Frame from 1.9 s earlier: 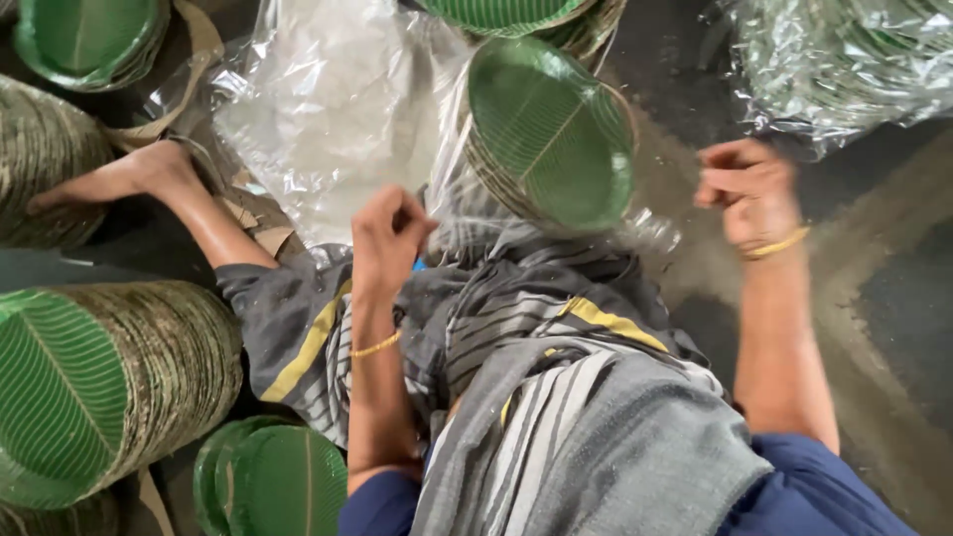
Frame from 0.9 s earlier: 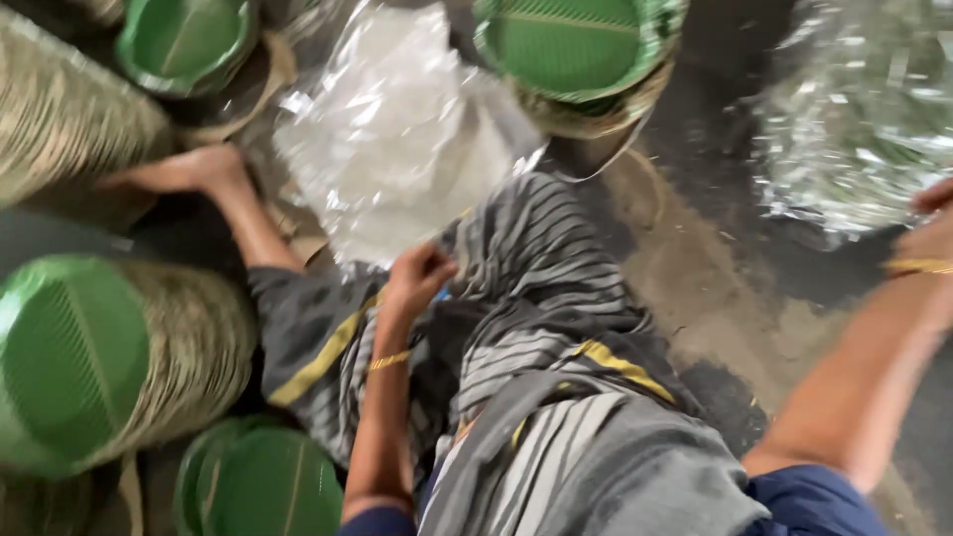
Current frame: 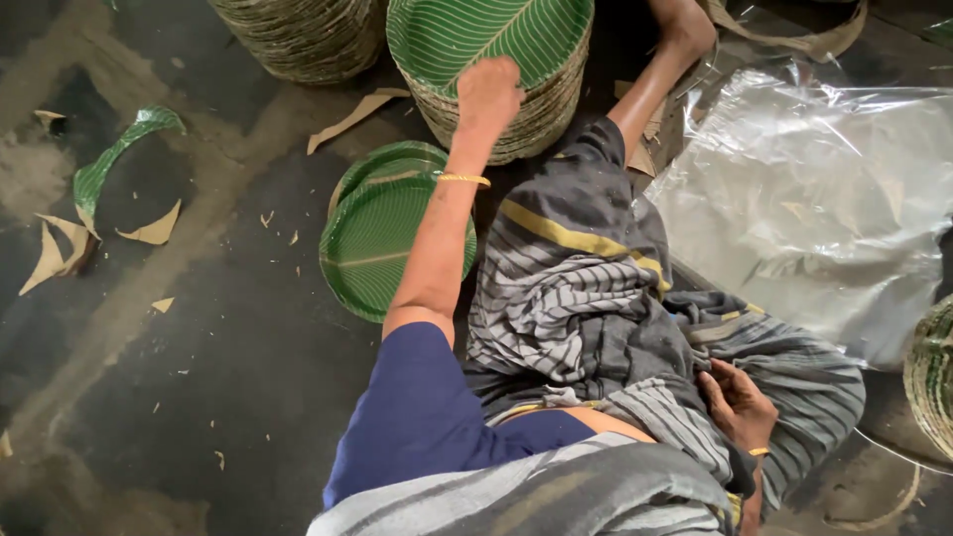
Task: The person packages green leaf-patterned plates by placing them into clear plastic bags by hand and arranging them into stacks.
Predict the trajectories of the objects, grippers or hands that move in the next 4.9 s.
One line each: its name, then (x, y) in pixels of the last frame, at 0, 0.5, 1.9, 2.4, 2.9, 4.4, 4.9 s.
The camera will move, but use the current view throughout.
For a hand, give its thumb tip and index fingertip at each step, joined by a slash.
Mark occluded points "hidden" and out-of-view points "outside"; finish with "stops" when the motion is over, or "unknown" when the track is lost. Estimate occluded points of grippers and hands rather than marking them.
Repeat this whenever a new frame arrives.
bunch of green leaf-patterned plates: (488, 30) (726, 84) (821, 323) (744, 319) (703, 284) (788, 313) (789, 311)
green leaf-patterned plate: (390, 250) (390, 250) (390, 250) (409, 241) (538, 218) hidden hidden
left hand: (513, 87)/(505, 82) (704, 201)/(694, 199) (742, 330)/(778, 318) (489, 261)/(490, 248) (505, 281)/(510, 275) unknown
right hand: (705, 375)/(715, 360) (800, 336)/(801, 275) unknown

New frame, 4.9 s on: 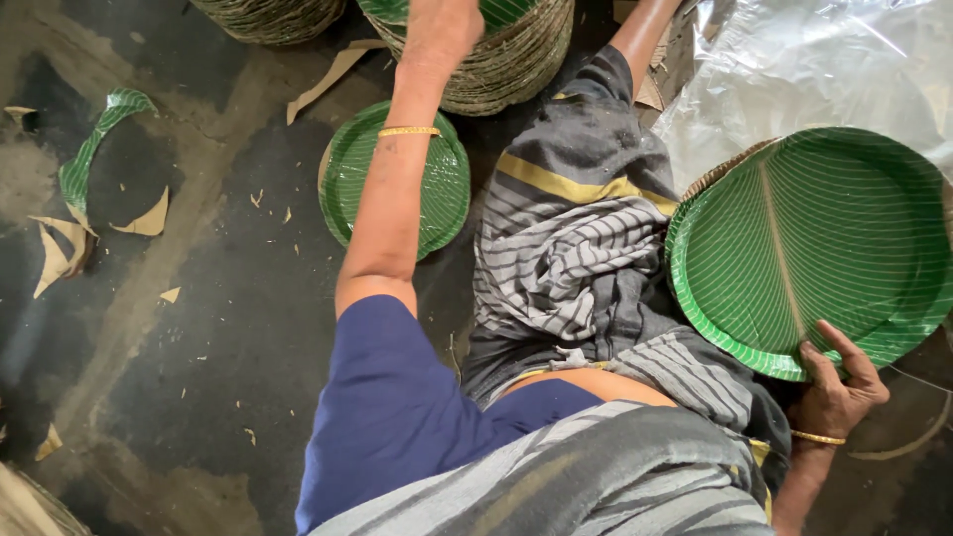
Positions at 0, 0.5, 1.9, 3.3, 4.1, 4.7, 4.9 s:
bunch of green leaf-patterned plates: (812, 250) (815, 254) (763, 248) (807, 272) (803, 236) (893, 294) (821, 259)
left hand: (479, 14)/(490, 13) outside (663, 153)/(686, 135) (695, 207)/(718, 202) (695, 285)/(707, 277) (655, 221)/(651, 214) (684, 331)/(686, 308)
right hand: (807, 353)/(824, 329) (809, 354)/(827, 332) (857, 355)/(841, 356) (862, 386)/(860, 372) (857, 358)/(865, 329) (896, 393)/(928, 350) (852, 344)/(859, 310)

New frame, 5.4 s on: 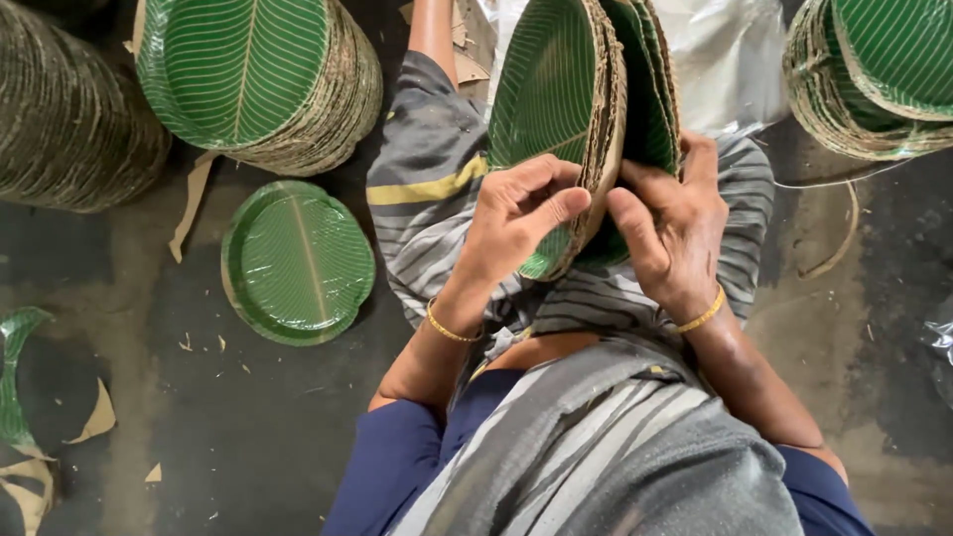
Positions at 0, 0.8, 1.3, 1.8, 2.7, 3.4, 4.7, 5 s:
bunch of green leaf-patterned plates: (581, 127) (562, 165) (547, 155) (547, 137) (552, 147) (555, 141) (568, 141) (570, 141)
left hand: (587, 202)/(585, 187) (523, 213)/(535, 209) (506, 214)/(510, 211) (573, 199)/(564, 195) (510, 194)/(498, 209) (573, 197)/(554, 203) (560, 192)/(559, 197) (573, 199)/(572, 201)
right hand: (614, 204)/(619, 165) (583, 236)/(605, 186) (583, 230)/(605, 194) (559, 246)/(584, 188) (594, 225)/(606, 196) (589, 223)/(607, 206) (603, 217)/(616, 202) (601, 218)/(615, 201)

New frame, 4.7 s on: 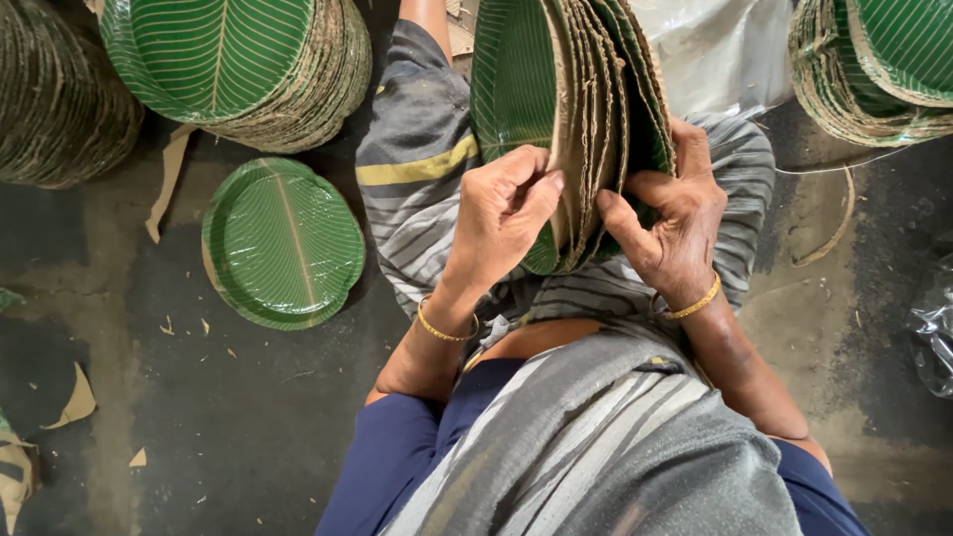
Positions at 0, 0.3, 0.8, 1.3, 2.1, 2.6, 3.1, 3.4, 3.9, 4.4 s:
bunch of green leaf-patterned plates: (569, 119) (584, 115) (697, 108) (916, 159) (877, 164) (884, 175) (902, 234) (898, 235) outside outside
clear plastic bag: hidden hidden hidden hidden hidden hidden hidden (798, 68) (817, 38) (754, 141)
left hand: (559, 174)/(558, 180) (574, 182)/(572, 184) (620, 158)/(584, 137) (655, 185)/(672, 179) (678, 153)/(675, 135) (640, 56)/(626, 46) (579, 14)/(580, 13) (848, 21)/(825, 47) outside (648, 72)/(663, 54)
right hand: (604, 202)/(618, 186) (602, 203)/(617, 184) (661, 211)/(681, 158) (944, 225)/(904, 191) (811, 223)/(933, 178) (675, 184)/(740, 127) (675, 202)/(746, 155) (678, 175)/(747, 115) outside/(927, 148) (886, 256)/(863, 243)

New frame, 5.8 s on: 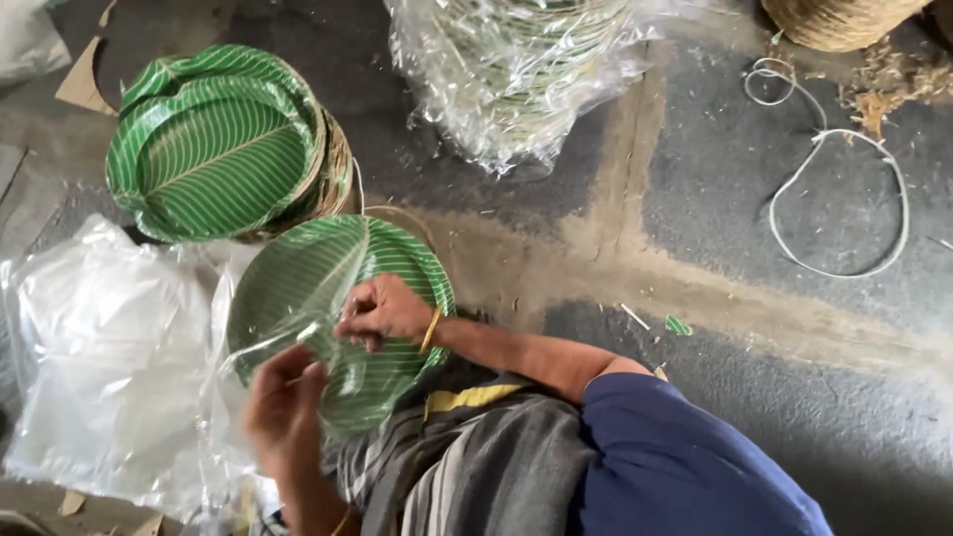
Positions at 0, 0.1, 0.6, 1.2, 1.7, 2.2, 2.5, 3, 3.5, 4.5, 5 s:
bunch of green leaf-patterned plates: (341, 320) (341, 320) (341, 320) (341, 320) (341, 320) (341, 320) (341, 320) (341, 320) (341, 320) (341, 320) (337, 173)
clear plastic bag: (283, 335) (285, 331) (289, 371) (247, 378) (268, 397) (138, 263) (163, 256) (210, 250) (219, 264) (335, 307) (370, 164)
left hand: (310, 371)/(293, 355) (343, 356)/(329, 342) (290, 372)/(293, 371) (253, 371)/(230, 365) (223, 492)/(230, 455) (86, 393)/(94, 421) (156, 361)/(115, 333) (194, 380)/(202, 379) (241, 376)/(227, 390) (288, 469)/(277, 475) (323, 478)/(312, 475)
right hand: (343, 328)/(348, 330) (340, 335)/(348, 336) (343, 335)/(345, 342) (266, 410)/(206, 329) (331, 307)/(327, 305) (305, 213)/(292, 181) (331, 219)/(302, 194) (369, 236)/(349, 227) (362, 235)/(311, 219) (432, 253)/(431, 218) (531, 122)/(512, 99)

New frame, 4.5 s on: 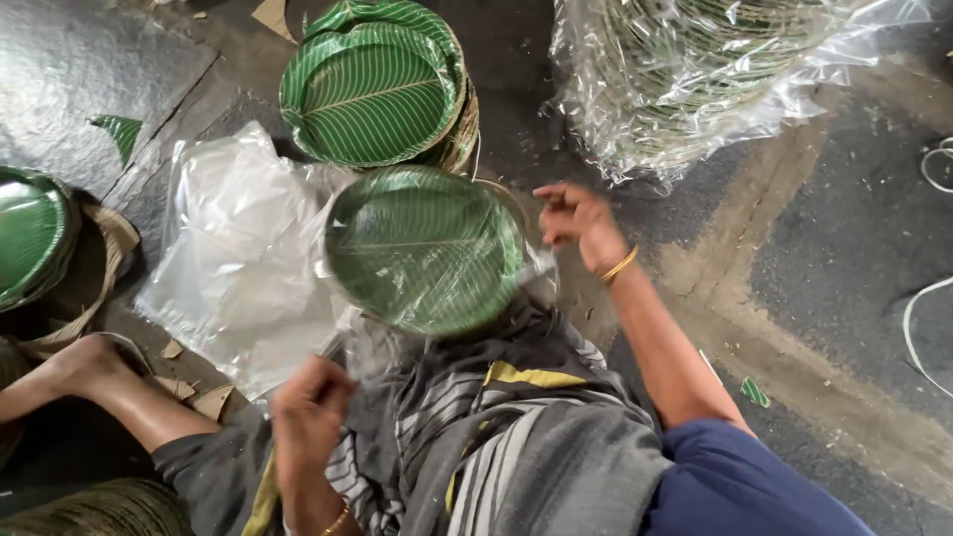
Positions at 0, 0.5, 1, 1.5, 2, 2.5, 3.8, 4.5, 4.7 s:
bunch of green leaf-patterned plates: (426, 250) (509, 116) hidden hidden hidden hidden hidden hidden hidden
clear plastic bag: (429, 253) (512, 124) hidden hidden hidden hidden hidden hidden hidden
bunch of green leaf-patterned plates: hidden hidden hidden hidden outside (38, 491) (277, 366) (308, 368) (316, 369)
left hand: (351, 382)/(342, 384) (370, 403)/(361, 398) (389, 357)/(375, 353) (281, 397)/(267, 396) (117, 534)/outside (154, 473)/(140, 470) (352, 383)/(325, 365) outside outside
right hand: (534, 230)/(543, 196) (682, 125)/(667, 97) (705, 113)/(686, 112) (426, 360)/(417, 346) (422, 339)/(414, 329) (272, 413)/(220, 378) (341, 333)/(314, 290) unknown

